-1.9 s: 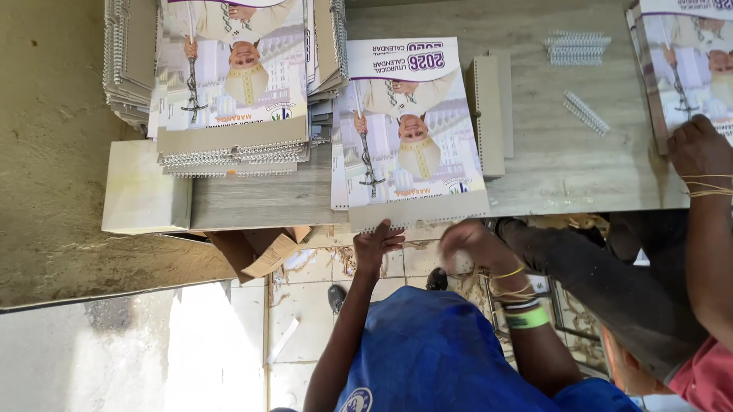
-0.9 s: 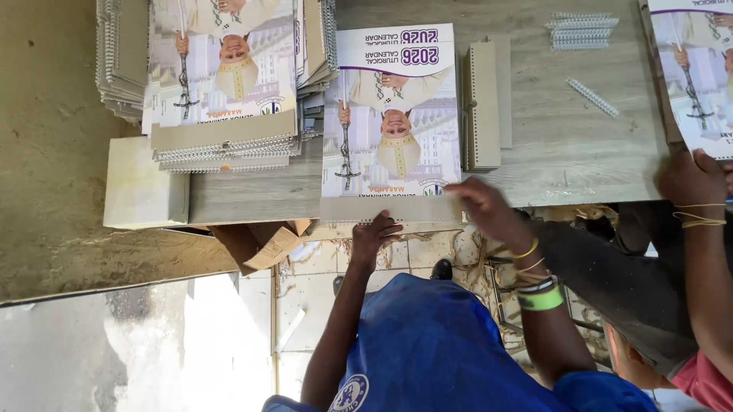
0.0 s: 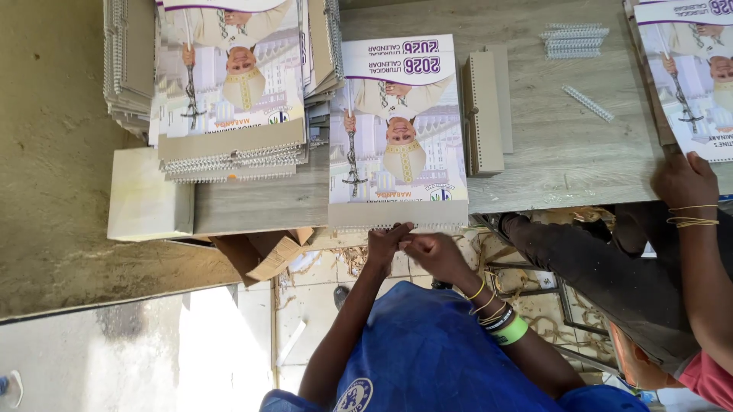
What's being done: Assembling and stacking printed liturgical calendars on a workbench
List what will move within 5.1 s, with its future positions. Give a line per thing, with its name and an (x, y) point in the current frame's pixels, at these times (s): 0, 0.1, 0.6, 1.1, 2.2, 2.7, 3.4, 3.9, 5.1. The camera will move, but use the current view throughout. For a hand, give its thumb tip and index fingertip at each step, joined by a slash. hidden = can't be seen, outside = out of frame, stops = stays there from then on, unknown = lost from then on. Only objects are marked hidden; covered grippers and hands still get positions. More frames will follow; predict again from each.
2026 calendar with grey header strip: (397, 140) (395, 139) (397, 137) (399, 141) outside (215, 67) (222, 67) stops
2026 liturgical calendar: (399, 45) (399, 45) (399, 45) (399, 45) (399, 45) (399, 45) (400, 121) stops
white wire binding piece: (428, 232) (428, 230) (434, 223) (437, 227) (270, 132) (256, 151) hidden hidden hidden
left hand: (411, 226)/(404, 237) (413, 225)/(405, 237) (415, 221)/(404, 233) (385, 219)/(383, 238) (185, 121)/(192, 142) (204, 141)/(217, 169) (404, 194)/(405, 196) (404, 206)/(404, 192) (404, 199)/(406, 196)
right hand: (404, 248)/(406, 254) (410, 233)/(415, 250) (455, 211)/(454, 221) (448, 214)/(444, 234) (287, 115)/(271, 140) (270, 153)/(269, 169) (411, 248)/(403, 250) (435, 208)/(436, 201) (431, 213)/(434, 197)

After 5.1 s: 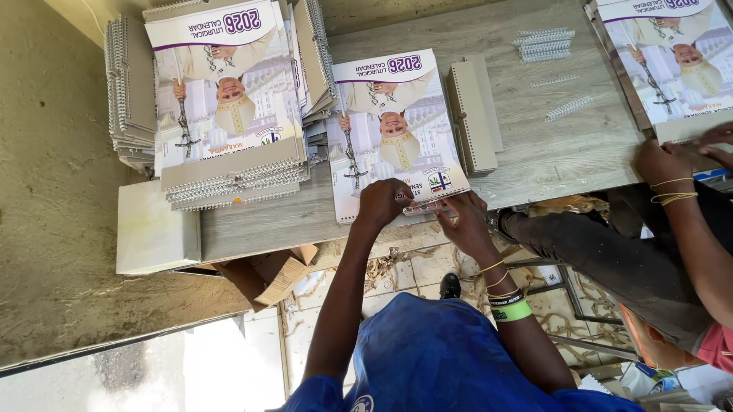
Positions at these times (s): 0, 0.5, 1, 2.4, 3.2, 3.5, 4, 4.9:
2026 liturgical calendar: (395, 133) (396, 132) (397, 130) (385, 120) (384, 123) (384, 127) (390, 123) (430, 104)
left hand: (410, 202)/(411, 199) (408, 201)/(409, 200) (409, 200)/(410, 200) (380, 174)/(374, 174) (394, 179)/(386, 180) (393, 179)/(382, 182) (403, 163)/(412, 155) (382, 142)/(366, 145)
right hand: (437, 214)/(438, 198) (438, 215)/(439, 193) (438, 213)/(438, 195) (433, 210)/(434, 195) (404, 185)/(411, 174) (446, 172)/(442, 162) (485, 135)/(435, 144) (483, 134)/(478, 134)

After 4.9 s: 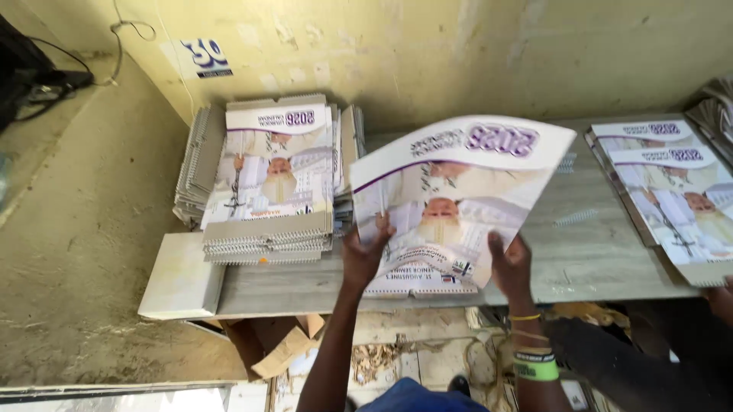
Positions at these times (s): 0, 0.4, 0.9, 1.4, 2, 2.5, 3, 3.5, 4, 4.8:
2026 liturgical calendar: (447, 200) (438, 232) (426, 235) (421, 235) stops
grey punched cardboard strip: hidden hidden (488, 210) (486, 209) (482, 209) (435, 289) (432, 300) (432, 298) (427, 295) (425, 296)
white wire binding piece: (576, 216) (576, 216) (576, 216) (576, 216) (576, 216) (576, 216) (576, 216) (576, 216) (547, 224) (563, 213)
left hand: (403, 226)/(389, 227) (382, 268)/(382, 273) (383, 289)/(383, 298) (376, 294)/(379, 299) (376, 298)/(381, 303) (380, 302)/(385, 303) (370, 314)/(378, 312) (371, 315)/(376, 311) (364, 316)/(364, 316) (361, 314)/(361, 313)
right hand: (492, 231)/(488, 230) (483, 253)/(481, 261) (506, 268)/(502, 242) (494, 267)/(493, 246) (537, 239)/(524, 236) (502, 292)/(501, 289) (496, 292)/(495, 287) (514, 264)/(515, 255) (555, 233)/(558, 229) (571, 216)/(571, 209)

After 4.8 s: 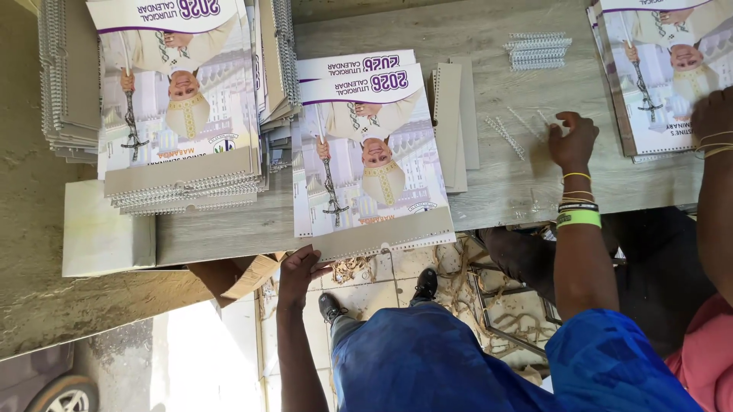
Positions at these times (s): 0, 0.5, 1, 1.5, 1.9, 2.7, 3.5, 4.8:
white wire binding piece: (546, 120) (521, 87) (354, 259) (349, 260) (359, 252) (357, 254) (353, 252) (336, 250)
white wire binding piece: hidden hidden (542, 141) (542, 141) (542, 141) (542, 141) (542, 141) (550, 127)
left hand: (318, 254)/(318, 252) (325, 251)/(330, 246) (330, 248)/(335, 242) (331, 249)/(335, 243) (340, 257)/(336, 241) (335, 257)/(332, 243) (331, 253)/(331, 252) (342, 243)/(344, 248)
right hand: (555, 124)/(556, 115) (516, 103)/(518, 107) (348, 263)/(347, 260) (339, 260)/(345, 257) (372, 255)/(379, 272) (385, 247)/(384, 251) (376, 243)/(376, 259) (533, 140)/(538, 149)

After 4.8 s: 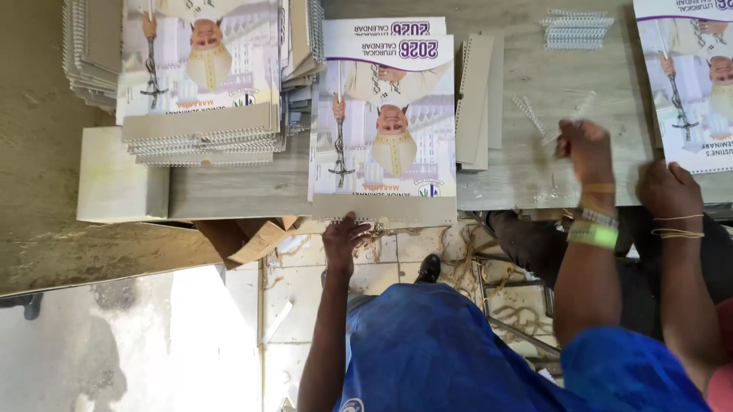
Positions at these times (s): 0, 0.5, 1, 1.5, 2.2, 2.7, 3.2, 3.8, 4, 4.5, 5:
2026 liturgical calendar: (387, 127) (393, 129) (388, 132) (389, 132) (390, 128) (388, 126) (390, 129) (387, 125) (386, 126) (406, 150) outside
grey punched cardboard strip: (385, 209) (390, 209) (384, 211) (383, 210) (386, 207) (383, 205) (385, 207) (382, 205) (381, 207) (402, 225) (196, 117)
white wire binding piece: (581, 110) (428, 226) (419, 233) (417, 229) (422, 225) (421, 221) (422, 224) (419, 221) (419, 224) (435, 248) (236, 145)
left hand: (354, 215)/(355, 219) (390, 210)/(397, 222) (399, 220)/(396, 227) (397, 221)/(397, 226) (402, 220)/(393, 229) (397, 217)/(393, 225) (395, 213)/(398, 221) (394, 209)/(397, 220) (395, 212)/(398, 224) (366, 220)/(366, 238) (144, 123)/(160, 154)
right hand: (560, 124)/(565, 133) (410, 225)/(411, 223) (444, 214)/(455, 215) (433, 219)/(431, 228) (429, 215)/(433, 232) (442, 217)/(440, 216) (435, 298)/(391, 301) (427, 260)/(420, 268) (438, 222)/(429, 221) (453, 241)/(455, 234) (284, 139)/(284, 139)

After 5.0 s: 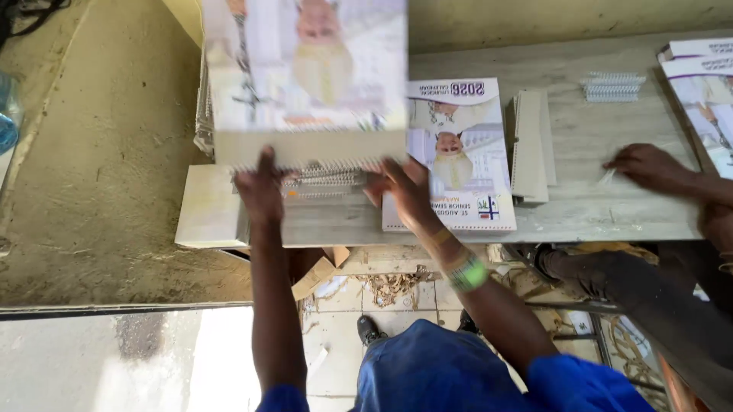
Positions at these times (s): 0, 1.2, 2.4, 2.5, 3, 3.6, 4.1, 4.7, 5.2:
2026 liturgical calendar: (309, 51) (302, 96) stops
2026 liturgical calendar: (451, 152) (453, 149) (448, 147) (448, 146) (462, 197) (516, 119) (498, 143) (480, 184) (449, 176)
grey punched cardboard strip: (310, 148) (292, 158) stops
left hand: (271, 151)/(277, 177) (461, 225)/(460, 222) (468, 223)/(454, 206) (452, 207)/(448, 199) (475, 277)/(476, 261) (421, 158)/(420, 180) (416, 179)/(413, 176) (411, 213)/(408, 226) (388, 242)/(394, 248)
right hand: (383, 164)/(381, 166) (499, 272)/(490, 269) (482, 197)/(471, 189) (483, 194)/(467, 187) (513, 199)/(507, 189) (557, 169)/(545, 159) (547, 186)/(536, 185) (529, 194)/(523, 189) (521, 174)/(518, 165)

